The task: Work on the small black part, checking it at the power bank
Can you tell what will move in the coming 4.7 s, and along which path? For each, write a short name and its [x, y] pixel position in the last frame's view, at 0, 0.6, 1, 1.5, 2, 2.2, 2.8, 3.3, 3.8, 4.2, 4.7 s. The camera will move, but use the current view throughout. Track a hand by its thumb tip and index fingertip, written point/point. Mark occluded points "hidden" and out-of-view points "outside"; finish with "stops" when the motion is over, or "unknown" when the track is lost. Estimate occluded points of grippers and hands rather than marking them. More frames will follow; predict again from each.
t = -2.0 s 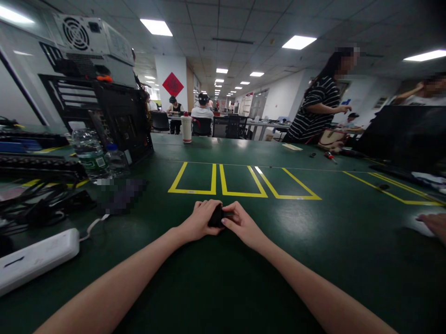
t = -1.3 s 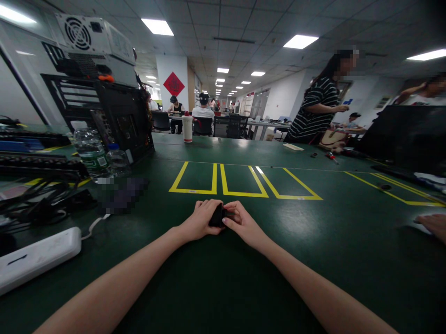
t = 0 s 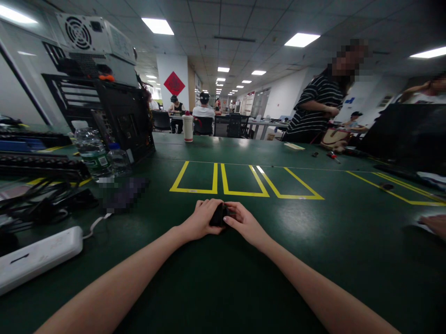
small black plastic part: [219, 214] [218, 212] [215, 211] [199, 232] [63, 304] [55, 300] [206, 210] [211, 216] stops
left hand: [224, 229]/[227, 206] [224, 224]/[223, 204] [220, 219]/[218, 203] [204, 248]/[207, 221] unknown
right hand: [226, 219]/[224, 207] [227, 219]/[228, 207] [228, 229]/[231, 212] [206, 238]/[205, 224] [50, 328]/[82, 284] [38, 319]/[72, 280] [209, 216]/[206, 205] [216, 226]/[214, 212] stops

